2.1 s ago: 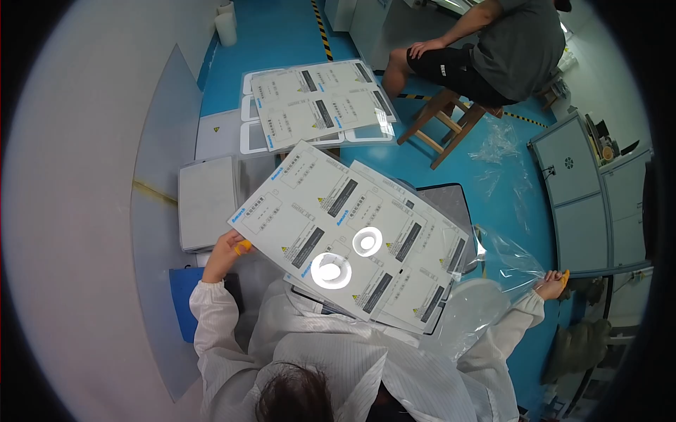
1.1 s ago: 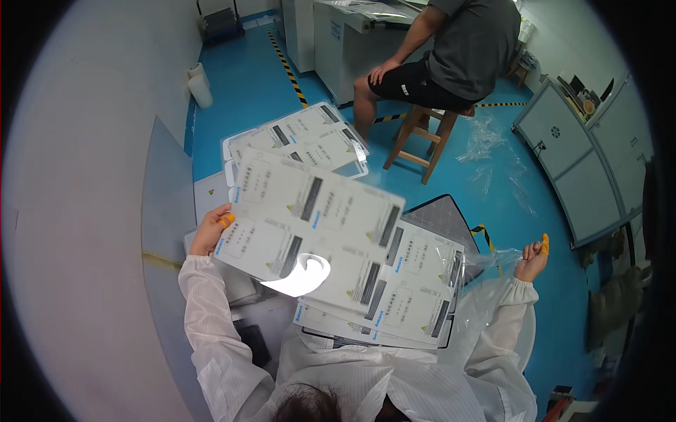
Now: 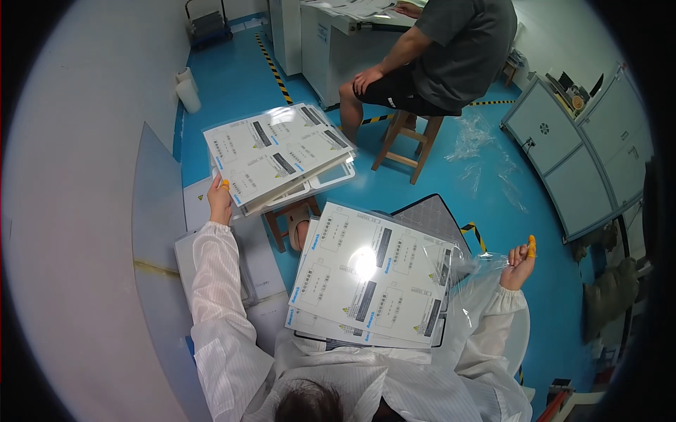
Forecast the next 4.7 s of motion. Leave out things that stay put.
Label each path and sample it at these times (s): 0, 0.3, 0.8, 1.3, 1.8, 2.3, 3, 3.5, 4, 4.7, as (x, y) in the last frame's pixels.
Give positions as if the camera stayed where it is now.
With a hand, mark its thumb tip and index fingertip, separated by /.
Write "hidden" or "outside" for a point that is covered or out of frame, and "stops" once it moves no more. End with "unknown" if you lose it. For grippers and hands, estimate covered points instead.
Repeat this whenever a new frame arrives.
white printed label sheet: (372, 275) (372, 275) (344, 260) (317, 262) (313, 269) (316, 268) (322, 266) (323, 262) stops
clear plastic film: (471, 276) (468, 274) (433, 267) (423, 283) (423, 272) (417, 279) (412, 278) (411, 273) (415, 274) (407, 281)
left hand: (226, 181)/(222, 171) (220, 183)/(216, 174) (285, 299)/(289, 294) (285, 300)/(288, 288) (288, 318)/(292, 286) (295, 291)/(301, 282) stops
right hand: (534, 245)/(530, 236) (532, 243)/(527, 233) (488, 237)/(473, 226) (445, 261)/(437, 251) (350, 291)/(345, 283) (316, 314)/(312, 302) (322, 311)/(317, 303) (306, 313)/(315, 295) (312, 303)/(320, 289) (311, 309)/(315, 301)

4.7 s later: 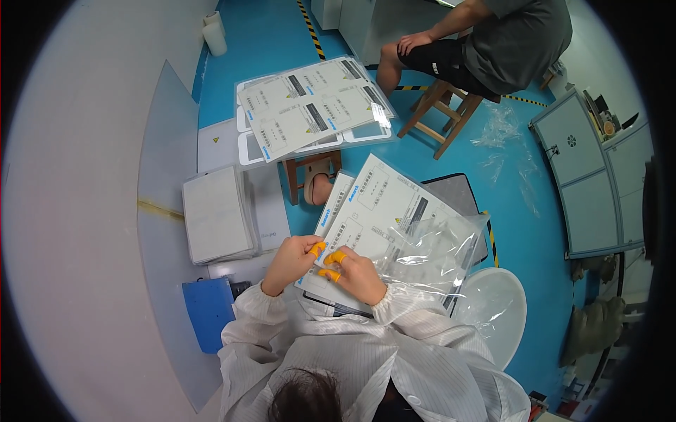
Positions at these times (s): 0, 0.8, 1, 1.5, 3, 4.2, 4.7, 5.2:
white printed label sheet: (397, 232) (400, 230) (385, 232) (383, 234) (257, 122) (270, 129) stops
white printed label sheet: (330, 293) (330, 293) (330, 293) (330, 293) (330, 293) (380, 324) (388, 334) (383, 328)
clear plastic film: (433, 258) (443, 254) (471, 264) (462, 266) (480, 326) (477, 379) (483, 365) hidden
clear plastic film: hidden hidden (378, 228) (369, 226) (501, 240) (472, 331) (502, 342) (499, 375)
left hand: (318, 250)/(324, 244) (314, 253)/(328, 246) (301, 256)/(315, 249) (319, 216)/(329, 209) (195, 184)/(195, 171) (291, 326)/(300, 302) (282, 338)/(285, 317) (305, 334)/(317, 313)
right hand: (330, 271)/(336, 263) (347, 257)/(347, 251) (403, 224)/(400, 222) (397, 229)/(392, 228) (555, 284)/(549, 288) (536, 322)/(534, 308) (495, 349)/(494, 348) (367, 376)/(370, 356)

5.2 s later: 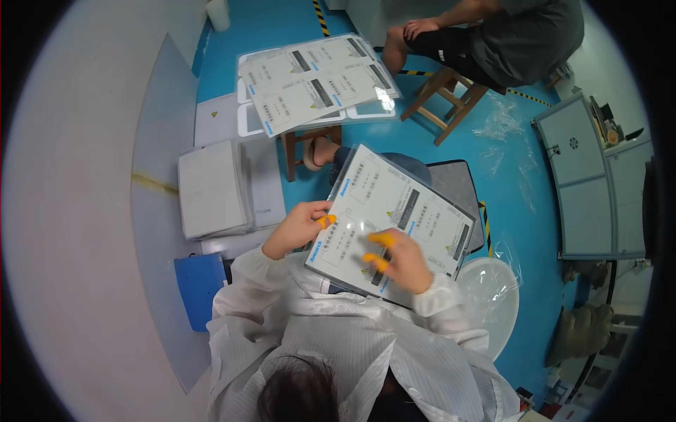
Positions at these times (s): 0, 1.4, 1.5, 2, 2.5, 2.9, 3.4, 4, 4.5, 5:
white printed label sheet: (389, 229) (390, 226) (390, 225) (392, 223) (393, 221) stops
right hand: (377, 261)/(380, 241) (323, 262)/(318, 244) (317, 271)/(310, 248) (320, 266)/(311, 252) (317, 257)/(322, 248) (324, 261)/(314, 245) (321, 265)/(311, 244) (322, 261)/(318, 244) stops

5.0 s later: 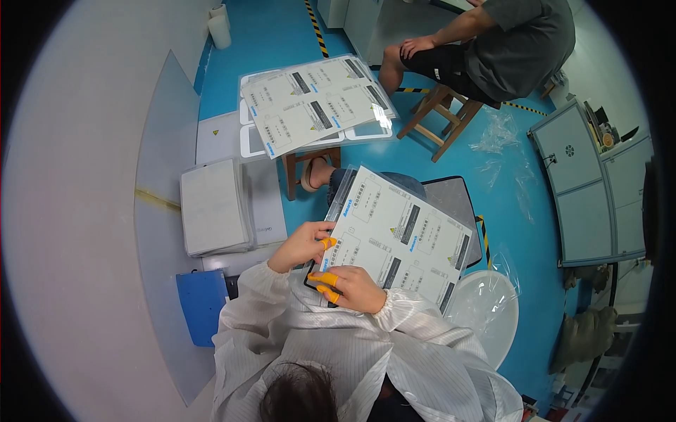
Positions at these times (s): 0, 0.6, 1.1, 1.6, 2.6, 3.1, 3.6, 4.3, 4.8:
white printed label sheet: (394, 245) (395, 243) (395, 242) (395, 241) (393, 235) (388, 233) (383, 233) (387, 239) (358, 231)
clear plastic film: hidden hidden hidden hidden (358, 255) (365, 240) (359, 231) (365, 230) (498, 243)
left hand: (334, 242)/(340, 229) (334, 242)/(341, 229) (336, 241)/(343, 228) (338, 240)/(344, 226) (336, 236)/(344, 223) (327, 242)/(335, 239) (319, 245)/(330, 243) (332, 233)/(343, 226) (279, 220)/(289, 212)
right hand: (326, 292)/(316, 278) (323, 290)/(319, 278) (329, 281)/(319, 273) (328, 284)/(330, 273) (362, 247)/(356, 246) (404, 226)/(398, 223) (394, 226)/(391, 219) (381, 232)/(380, 229) (548, 264)/(545, 264)

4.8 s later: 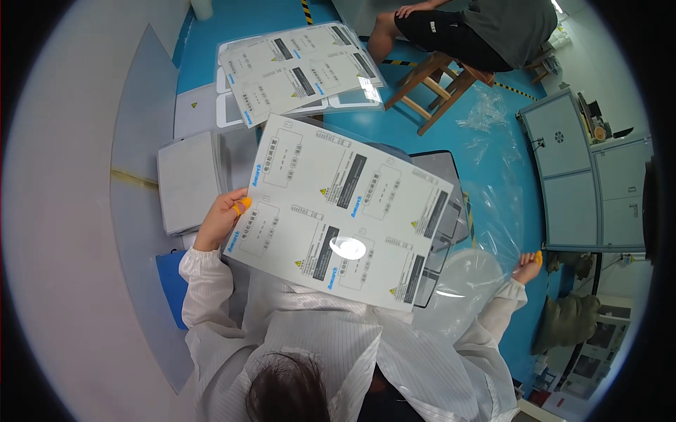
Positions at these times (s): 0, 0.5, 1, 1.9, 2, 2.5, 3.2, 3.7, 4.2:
white printed label sheet: (338, 211) (283, 81) (287, 87) (305, 83) (269, 81) (287, 82) stops
clear plastic film: (488, 227) (464, 275) (455, 299) (463, 322) (442, 294) (454, 302) (471, 291) stops
clear panel with black grid: (438, 253) (438, 253) (438, 253) (438, 253) (438, 253) (438, 253) (345, 254) (334, 235) (331, 212)
stack of white label sheets: (190, 181) (190, 181) (190, 181) (190, 181) (190, 181) (190, 181) (190, 181) (190, 181) (168, 166)
left hand: (250, 202)/(260, 192) (214, 143)/(218, 128) (221, 112)/(220, 103) (222, 105)/(220, 95) (211, 104)/(209, 93) (284, 123)/(289, 109) (223, 246)/(224, 239) (211, 229)/(214, 233) (214, 217)/(216, 219)
right hand: (539, 253)/(536, 253) (516, 282)/(516, 282) (479, 309)/(491, 304) (431, 305)/(436, 297) (413, 294)/(418, 286) (465, 302)/(467, 295) (358, 215)/(354, 208) (355, 214)/(356, 207) (344, 211)/(346, 207)

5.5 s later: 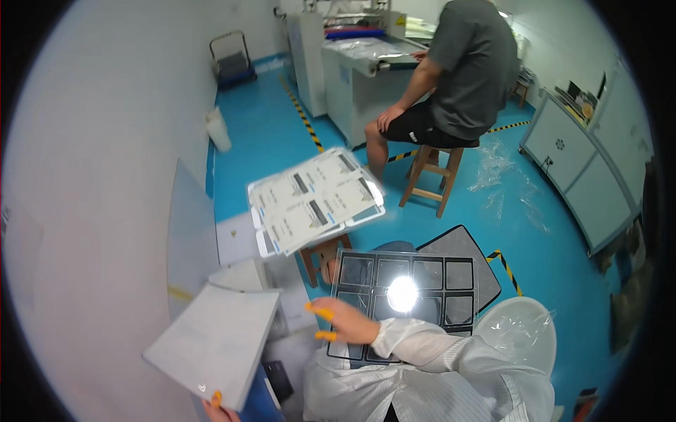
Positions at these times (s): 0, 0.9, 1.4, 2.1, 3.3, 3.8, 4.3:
stack of white label sheets: (214, 343) (358, 257) (399, 320) (398, 317) (404, 318) (397, 325) (384, 331)
left hand: (216, 394)/(210, 384) (285, 320)/(274, 300) (345, 349)/(354, 350) (319, 314)/(316, 308) (333, 294)/(329, 293) (322, 300)/(321, 301) (309, 312)/(309, 314)
right hand: (322, 334)/(309, 307) (498, 234)/(506, 207) (453, 256)/(457, 243) (437, 268)/(438, 259) (433, 284)/(436, 270) (444, 294)/(462, 280) (434, 299)/(441, 292)

